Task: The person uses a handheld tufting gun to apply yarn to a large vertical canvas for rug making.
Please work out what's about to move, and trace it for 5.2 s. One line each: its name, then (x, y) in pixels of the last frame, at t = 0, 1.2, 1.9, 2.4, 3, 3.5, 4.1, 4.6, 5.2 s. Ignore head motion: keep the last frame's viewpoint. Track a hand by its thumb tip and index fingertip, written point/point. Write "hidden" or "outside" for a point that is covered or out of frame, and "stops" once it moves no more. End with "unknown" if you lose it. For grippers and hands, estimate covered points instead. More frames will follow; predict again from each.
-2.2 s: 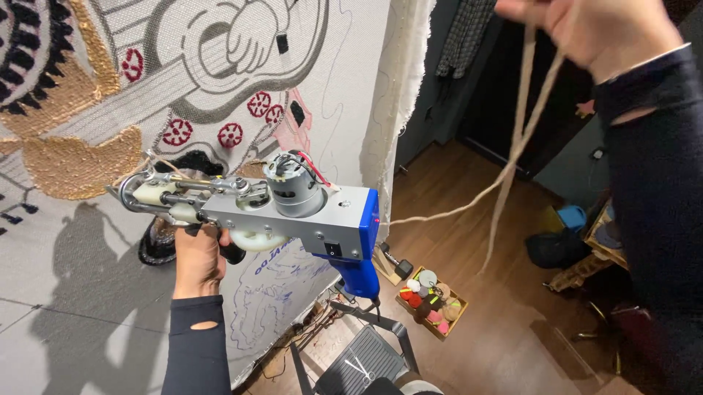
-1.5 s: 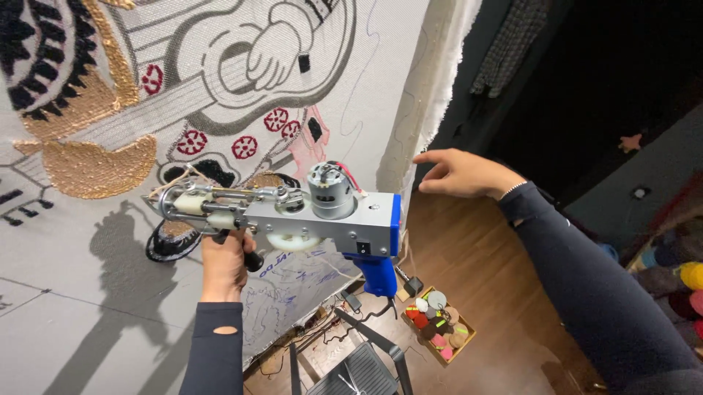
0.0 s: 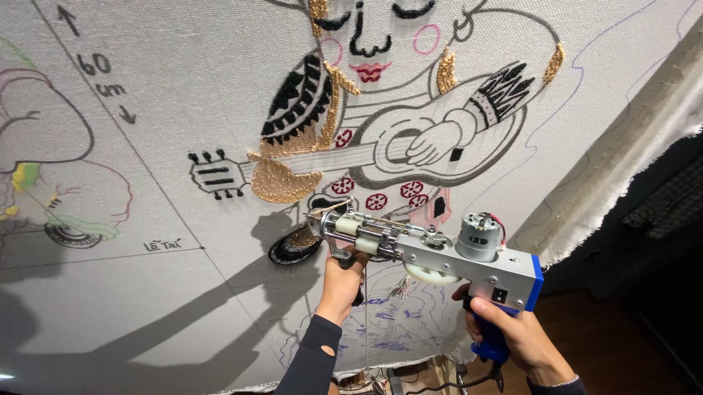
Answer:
grey and blue tufting gun: (456, 263) (377, 245) (333, 251) (349, 250) (350, 252) (378, 236) (459, 246) (460, 240) (454, 237)
beige yarn strand: (332, 207) (248, 195) (201, 210) (222, 209) (226, 205) (249, 185) (352, 282) (355, 278) (357, 277)
left hand: (367, 253)/(371, 254) (288, 243)/(287, 250) (251, 249)/(253, 252) (267, 246)/(269, 248) (269, 250)/(271, 250) (288, 234)/(289, 239) (366, 213)/(367, 216) (373, 208)/(377, 209) (371, 208)/(377, 202)
right hand: (476, 302)/(465, 302) (414, 211)/(404, 205) (294, 145)/(296, 139) (294, 150)/(300, 143) (309, 148)/(311, 139) (395, 220)/(381, 213) (448, 305)/(443, 291) (443, 299)/(439, 289) (433, 294)/(432, 282)

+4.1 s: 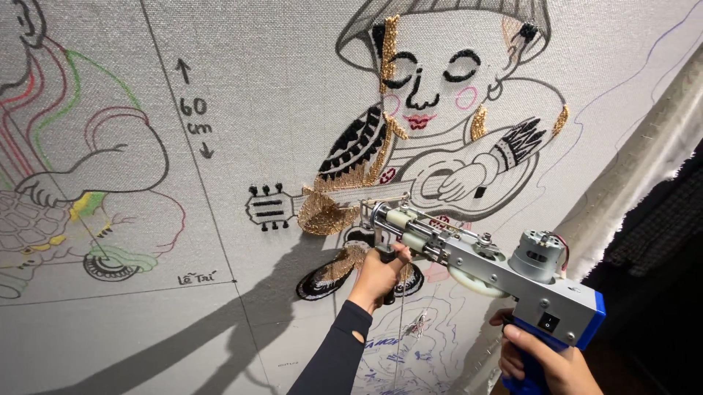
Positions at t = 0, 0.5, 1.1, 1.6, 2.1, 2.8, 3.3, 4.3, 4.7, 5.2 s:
grey and blue tufting gun: (503, 279) (502, 273) (497, 271) (456, 265) (441, 267) (473, 276) (513, 274) (496, 267) (506, 274) (509, 277)
beige yarn strand: (400, 318) (402, 314) (404, 313) (392, 307) (388, 305) (394, 310) (412, 309) stops
left hand: (408, 252)/(408, 255) (413, 248)/(414, 248) (409, 247)/(411, 242) (397, 236)/(391, 238) (388, 231)/(382, 234) (400, 241)/(395, 241) (421, 240)/(417, 239) (415, 243)/(412, 247) (421, 247)/(418, 249) (423, 247)/(418, 250)
right hand: (509, 331)/(495, 320) (501, 326)/(491, 318) (496, 322)/(488, 311) (454, 313)/(453, 303) (434, 308)/(438, 310) (467, 324)/(466, 309) (510, 331)/(502, 312) (494, 321)/(483, 304) (501, 330)/(493, 312) (505, 330)/(497, 313)

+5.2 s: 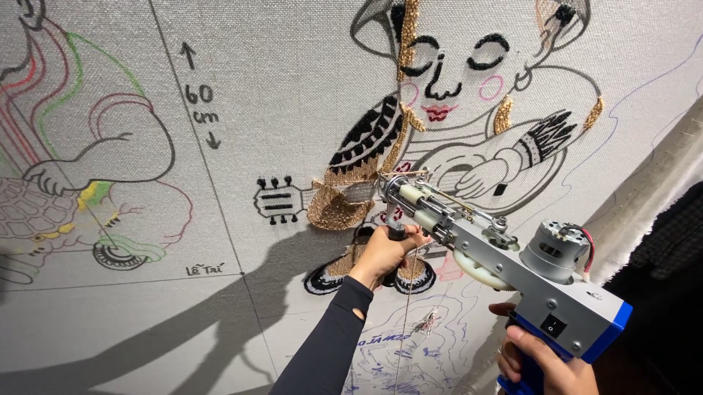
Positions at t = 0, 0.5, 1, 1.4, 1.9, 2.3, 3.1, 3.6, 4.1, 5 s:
grey and blue tufting gun: (518, 273) (515, 269) (495, 263) (517, 271) (528, 268) (522, 264) (448, 263) (454, 270) (457, 256) (466, 251)
beige yarn strand: (409, 307) (408, 307) (402, 305) (406, 306) (412, 310) (408, 307) (390, 305) (391, 304) (393, 300) (394, 297)
left hand: (425, 238)/(420, 240) (425, 234)/(422, 237) (414, 228)/(414, 227) (420, 233)/(420, 231) (429, 235)/(427, 234) (426, 228)/(421, 232) (395, 221)/(392, 223) (393, 220)/(387, 222) (394, 211)/(390, 220) (396, 203)/(390, 209)
right hand: (510, 331)/(503, 311) (506, 326)/(495, 308) (487, 318)/(479, 299) (513, 326)/(501, 305) (527, 327)/(507, 309) (518, 321)/(502, 302) (457, 323)/(465, 297) (442, 316)/(444, 299) (443, 307)/(444, 301) (446, 300)/(448, 295)

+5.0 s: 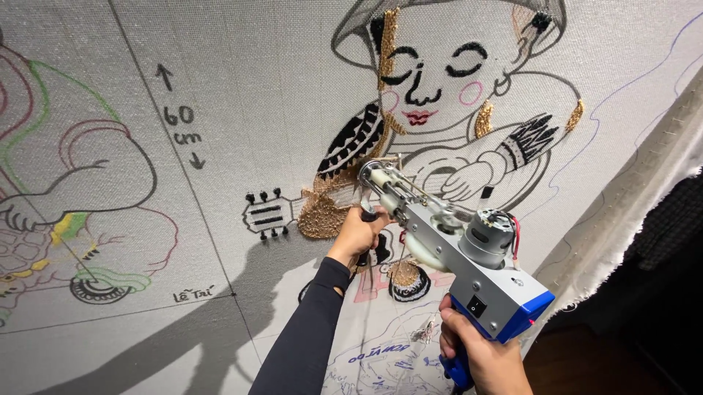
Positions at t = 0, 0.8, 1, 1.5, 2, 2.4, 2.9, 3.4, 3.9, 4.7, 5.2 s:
grey and blue tufting gun: (461, 261) (475, 263) (504, 273) (538, 284) (517, 281) (513, 277) (495, 266) (457, 272) (456, 271) (469, 260) (495, 272)
beige yarn strand: (391, 311) (394, 313) (411, 316) (423, 314) (419, 314) (414, 315) (411, 314) (392, 309) (391, 307) (392, 305) (420, 311)
left hand: (390, 214)/(385, 220) (398, 220)/(393, 221) (408, 231)/(405, 232) (425, 241)/(427, 242) (421, 249)/(418, 251) (420, 247)/(417, 252) (413, 238)/(410, 241) (397, 232)/(391, 231) (393, 228)/(379, 227) (395, 213)/(395, 217) (408, 229)/(403, 226)
right hand: (444, 313)/(446, 307) (459, 321)/(456, 304) (487, 331)/(477, 306) (527, 343)/(511, 318) (514, 343)/(496, 316) (508, 336)/(490, 313) (489, 326)/(476, 304) (453, 324)/(457, 310) (445, 324)/(448, 311) (456, 311)/(458, 297) (480, 326)/(472, 302)

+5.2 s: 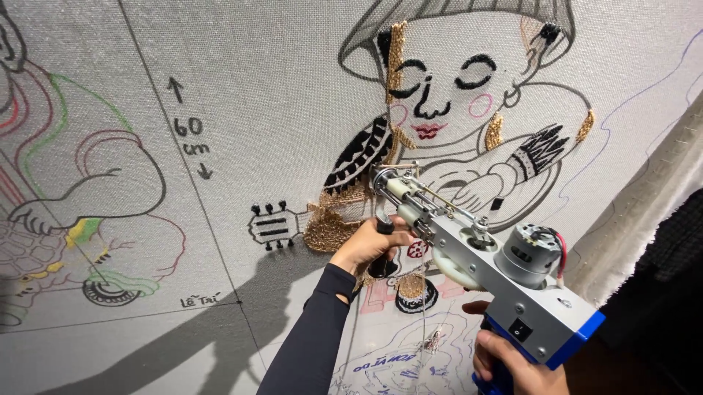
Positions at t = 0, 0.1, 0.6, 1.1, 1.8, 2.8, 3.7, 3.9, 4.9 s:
grey and blue tufting gun: (498, 280) (514, 279) (538, 284) (443, 274) (359, 317) (369, 318) (371, 286) (265, 252) (349, 263)
beige yarn strand: (422, 318) (423, 319) (431, 317) (376, 325) (228, 297) (231, 300) (373, 331) (380, 348) (304, 340)
left hand: (411, 236)/(406, 233) (418, 240)/(416, 238) (433, 251)/(430, 251) (355, 280)/(356, 276) (284, 333)/(280, 330) (289, 334)/(283, 331) (292, 295)/(291, 294) (196, 289)/(193, 289) (273, 290)/(273, 288)
right hand: (482, 335)/(475, 309) (500, 341)/(489, 312) (534, 348)/(514, 320) (549, 281)/(476, 267) (352, 193)/(359, 189) (357, 190)/(365, 190) (390, 365)/(398, 363) (500, 369)/(498, 355) (459, 261)/(447, 245)

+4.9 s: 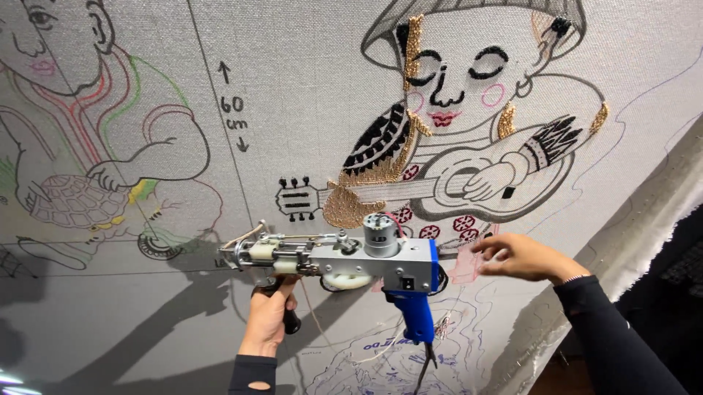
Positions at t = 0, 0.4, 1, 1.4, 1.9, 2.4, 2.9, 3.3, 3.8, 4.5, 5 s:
grey and blue tufting gun: (368, 259) (464, 254) (539, 271) (580, 285) (587, 274) (569, 267) (513, 262) (471, 262) (496, 266) (496, 258) (501, 254)
beige yarn strand: (319, 329) (382, 310) (424, 317) (458, 316) (453, 310) (448, 311) (434, 310) (422, 313) (431, 311) (444, 304) (438, 303)
left hand: (293, 278)/(294, 276) (370, 255)/(370, 254) (434, 255)/(436, 257) (470, 251)/(463, 252) (475, 241)/(464, 244) (469, 236)/(462, 238) (444, 227)/(436, 228) (425, 223)/(420, 223) (432, 226)/(425, 225) (435, 216)/(425, 218) (435, 211)/(424, 213)
right hand: (481, 268)/(471, 251) (487, 304)/(464, 297) (549, 319)/(539, 325) (582, 331)/(559, 329) (585, 321)/(561, 320) (561, 314)/(551, 317) (496, 308)/(504, 316) (454, 311)/(468, 320) (474, 304)/(480, 314) (474, 293)/(480, 306) (478, 290)/(483, 303)

